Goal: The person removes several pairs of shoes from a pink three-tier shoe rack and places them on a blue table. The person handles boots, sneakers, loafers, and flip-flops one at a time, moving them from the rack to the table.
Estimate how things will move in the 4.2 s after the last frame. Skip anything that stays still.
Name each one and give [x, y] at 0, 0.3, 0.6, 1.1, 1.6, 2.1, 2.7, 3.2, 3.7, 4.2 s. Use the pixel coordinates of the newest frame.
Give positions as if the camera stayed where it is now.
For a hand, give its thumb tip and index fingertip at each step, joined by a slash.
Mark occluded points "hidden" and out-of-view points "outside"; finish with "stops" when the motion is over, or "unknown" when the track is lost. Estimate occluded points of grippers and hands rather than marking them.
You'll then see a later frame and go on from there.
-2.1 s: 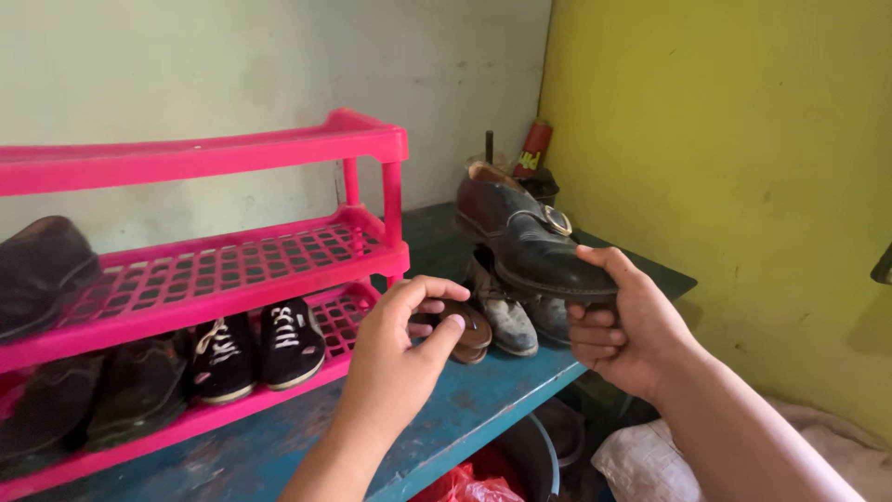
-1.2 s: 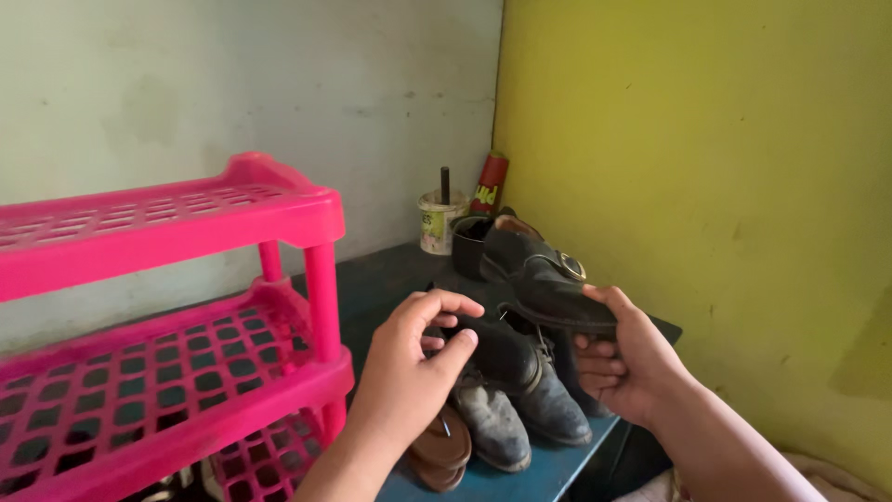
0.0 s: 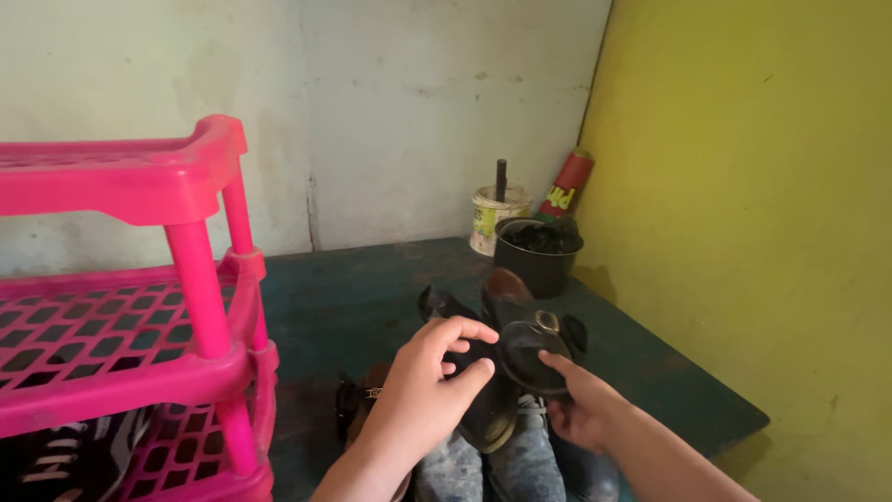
left hand: [491, 365]/[492, 340] [502, 365]/[503, 340] [494, 372]/[494, 347] [435, 357]/[435, 309] [184, 380]/[184, 304] outside outside outside outside outside
right hand: [543, 354]/[549, 382] [545, 352]/[543, 382] [547, 354]/[551, 375] [511, 302]/[534, 288] [349, 278]/[363, 258] [49, 335]/[65, 304] outside outside outside outside

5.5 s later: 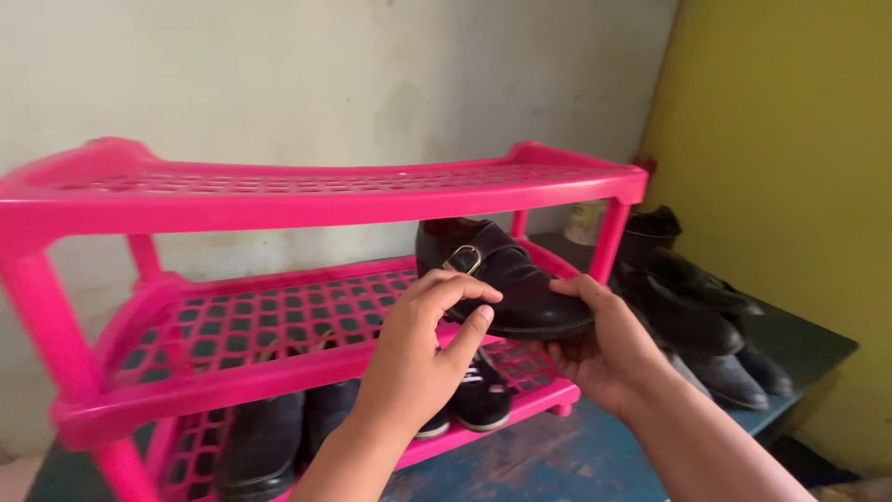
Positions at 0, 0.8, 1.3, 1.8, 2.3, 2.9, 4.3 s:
black buckled leather shoe: [499, 279] [746, 309] [842, 293] [788, 245] [706, 245] [663, 265] [669, 265]
left hand: [492, 311]/[493, 299] [775, 292]/[781, 282] [852, 319]/[855, 300] [790, 271]/[787, 251] [729, 251]/[728, 233] [709, 243]/[706, 228] [742, 243]/[734, 221]
right hand: [560, 281]/[547, 301] outside/[887, 329] outside [885, 247]/[871, 266] [753, 248]/[745, 260] [705, 267]/[701, 280] [766, 226]/[763, 213]

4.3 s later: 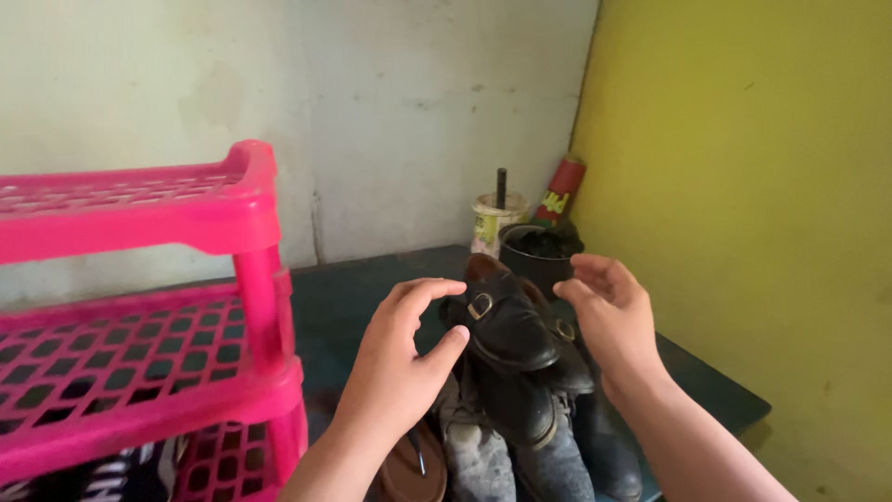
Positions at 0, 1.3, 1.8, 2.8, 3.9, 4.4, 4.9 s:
black sneaker with white laces: [132, 471] [132, 471] [132, 471] [123, 482] outside outside outside
left hand: [462, 330]/[458, 287] outside outside outside outside outside outside
right hand: [565, 286]/[574, 261] [106, 392]/[96, 390] outside outside outside outside outside

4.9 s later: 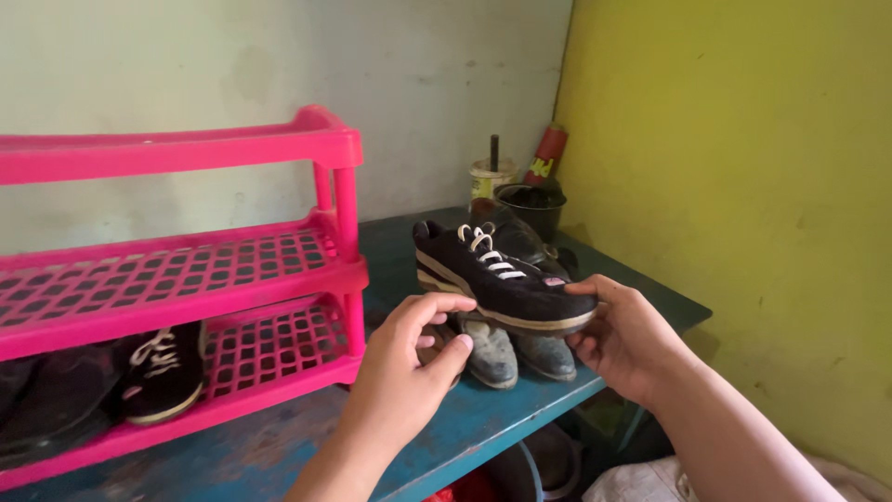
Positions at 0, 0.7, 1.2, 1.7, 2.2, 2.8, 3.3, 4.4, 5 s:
black sneaker with white laces: [499, 279] [455, 267] [436, 305] [431, 316] stops
left hand: [468, 342]/[468, 306] [429, 283]/[425, 257] [399, 288]/[400, 267] [403, 285]/[403, 268] [411, 270]/[407, 243] [424, 266]/[411, 225] [422, 252]/[401, 196] outside outside
right hand: [574, 283]/[572, 305] [485, 281]/[483, 292] [460, 319]/[460, 322] [459, 323]/[471, 323] [463, 267]/[475, 253] [477, 230]/[483, 208] [481, 205]/[483, 181] [191, 205]/[204, 183] [8, 236]/[27, 217]

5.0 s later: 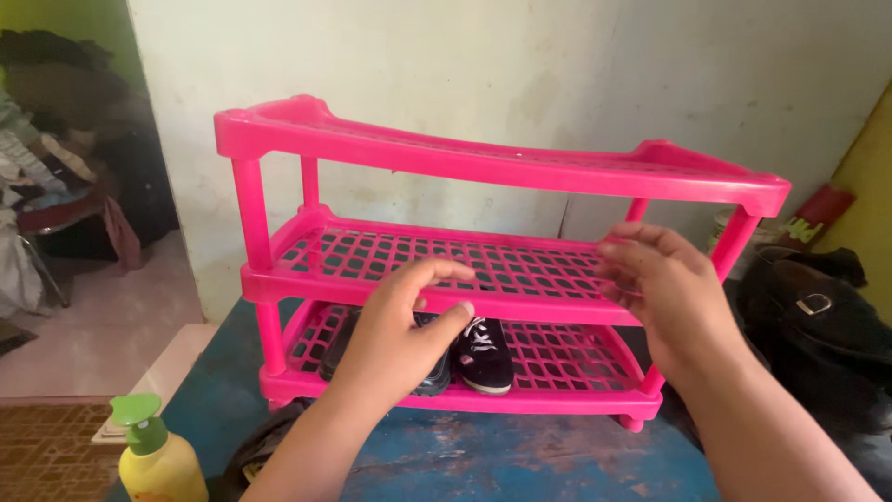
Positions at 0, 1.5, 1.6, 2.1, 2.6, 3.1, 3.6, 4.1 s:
left hand: [471, 309]/[467, 273] [469, 365]/[471, 347] [468, 363]/[469, 345] [466, 357]/[468, 340] [462, 360]/[463, 341] [450, 362]/[454, 344] [439, 363]/[440, 344] [440, 373]/[442, 353]
right hand: [621, 247]/[617, 232] [497, 369]/[505, 369] [498, 369]/[501, 374] [496, 372]/[489, 375] [492, 371]/[485, 373] [486, 372]/[485, 375] [492, 353]/[491, 358] [513, 357]/[514, 372]

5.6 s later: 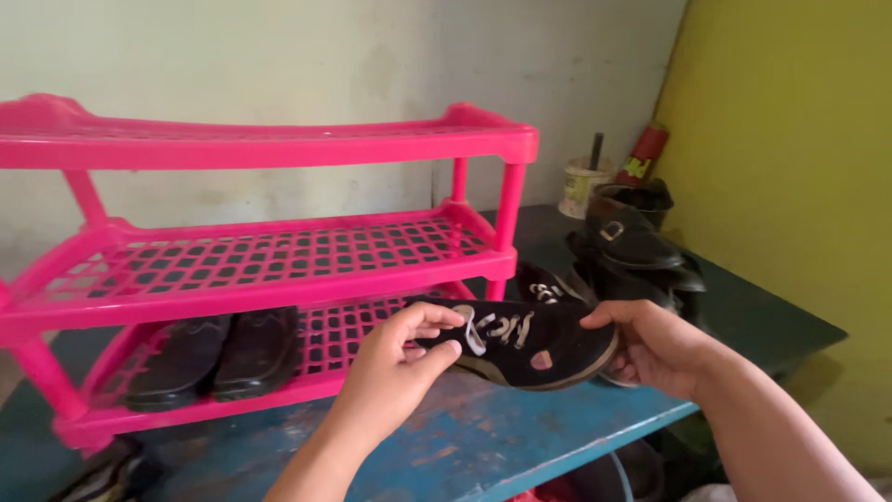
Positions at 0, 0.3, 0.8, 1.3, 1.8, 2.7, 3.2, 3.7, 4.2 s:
black sneaker with white laces: [516, 339] [604, 323] [672, 227] [598, 222] [566, 257] [570, 266] stops
left hand: [456, 349]/[459, 324] [536, 353]/[535, 331] [587, 309]/[584, 293] [570, 267]/[572, 257] [563, 267]/[567, 256] [563, 261]/[567, 250] [565, 248]/[570, 234] [546, 228]/[543, 213] [549, 257]/[540, 234]
right hand: [589, 318]/[599, 335] [685, 303]/[685, 322] [766, 243]/[763, 258] [642, 243]/[642, 252] [598, 280]/[601, 286] [599, 285]/[610, 286] [622, 227]/[619, 223] [661, 194]/[651, 187] [702, 217]/[679, 210]

